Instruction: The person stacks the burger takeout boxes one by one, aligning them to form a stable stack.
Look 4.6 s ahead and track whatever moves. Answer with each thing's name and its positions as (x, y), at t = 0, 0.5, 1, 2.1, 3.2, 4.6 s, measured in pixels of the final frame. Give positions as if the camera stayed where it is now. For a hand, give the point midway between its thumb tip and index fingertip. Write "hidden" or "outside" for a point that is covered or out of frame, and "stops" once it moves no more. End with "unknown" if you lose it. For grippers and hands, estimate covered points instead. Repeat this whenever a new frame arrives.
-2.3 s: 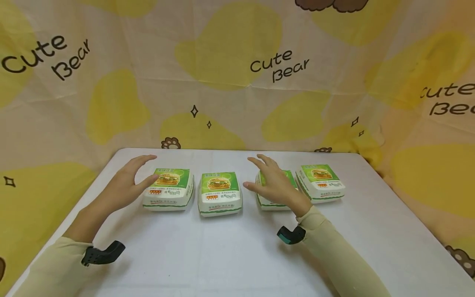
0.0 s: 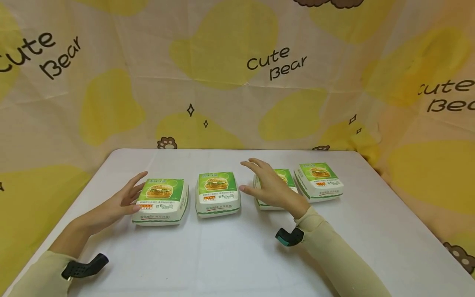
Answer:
green and white burger box: (218, 194) (218, 194) (218, 194) (216, 196) (217, 190) (178, 183)
right hand: (237, 176) (236, 178) (227, 189) (225, 198) (226, 189) (190, 181)

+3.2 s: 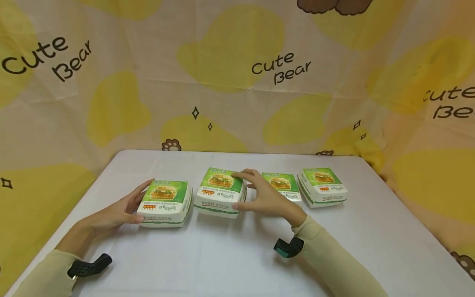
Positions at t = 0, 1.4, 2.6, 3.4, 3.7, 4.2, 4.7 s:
green and white burger box: (220, 192) (182, 184) (160, 186) stops
left hand: (145, 199) (146, 199) (146, 209) (146, 209) (144, 206) (122, 180) (116, 167)
right hand: (229, 191) (194, 182) (171, 184) (171, 185) (171, 186) (174, 184) (196, 185)

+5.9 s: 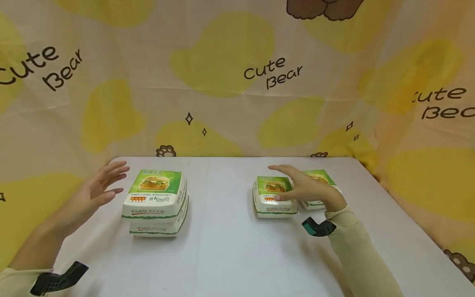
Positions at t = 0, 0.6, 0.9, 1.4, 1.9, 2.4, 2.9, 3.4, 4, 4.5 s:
green and white burger box: (275, 196) (275, 196) (275, 196) (275, 196) (275, 196) (275, 196) (273, 197) (273, 196) (272, 193) (268, 186)
left hand: (117, 177) (116, 184) (119, 188) (126, 192) (128, 193) stops
right hand: (268, 182) (272, 188) (273, 191) (274, 190) (274, 191) (277, 192) (275, 192) (274, 192) (273, 188) (271, 181)

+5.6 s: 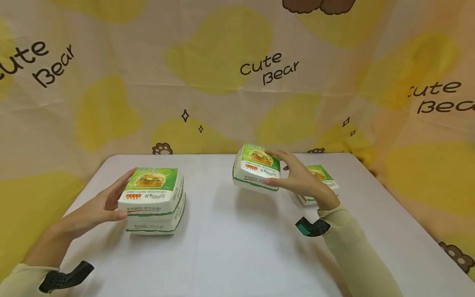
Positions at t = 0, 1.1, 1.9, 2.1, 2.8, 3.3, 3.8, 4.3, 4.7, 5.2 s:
green and white burger box: (257, 168) (212, 163) (184, 163) (176, 163) (155, 166) (148, 170) (143, 171) stops
right hand: (262, 167) (218, 161) (190, 160) (183, 159) (162, 160) (152, 163) stops

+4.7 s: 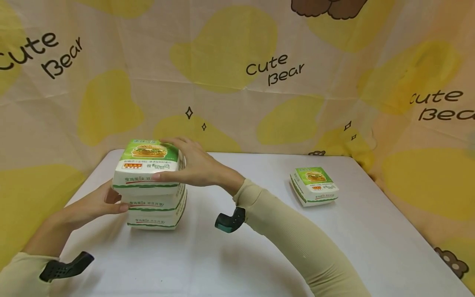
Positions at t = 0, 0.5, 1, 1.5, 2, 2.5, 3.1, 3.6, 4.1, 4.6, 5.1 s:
green and white burger box: (315, 186) (315, 186) (315, 186) (315, 186) (315, 186) (315, 186) (315, 186) (296, 181) (289, 179) (286, 178) (282, 173)
left hand: (132, 190) (131, 189) (113, 177) (102, 169) (89, 158) (85, 152) (89, 150) (100, 158) (115, 168) (122, 171) (124, 173)
right hand: (153, 158) (155, 157) (171, 154) (194, 156) (237, 159) (279, 155) (312, 174) (301, 180) (294, 180) (292, 179) (289, 173)

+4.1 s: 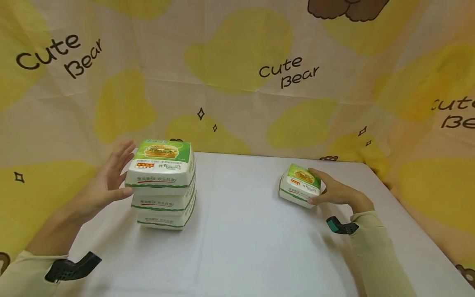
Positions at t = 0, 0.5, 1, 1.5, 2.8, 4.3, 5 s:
green and white burger box: (301, 186) (298, 184) (293, 179) (291, 176) (285, 172) (241, 137) (212, 127)
left hand: (127, 166) (134, 169) (136, 171) stops
right hand: (305, 185) (304, 184) (301, 178) (298, 177) (292, 174) (251, 137) (225, 127)

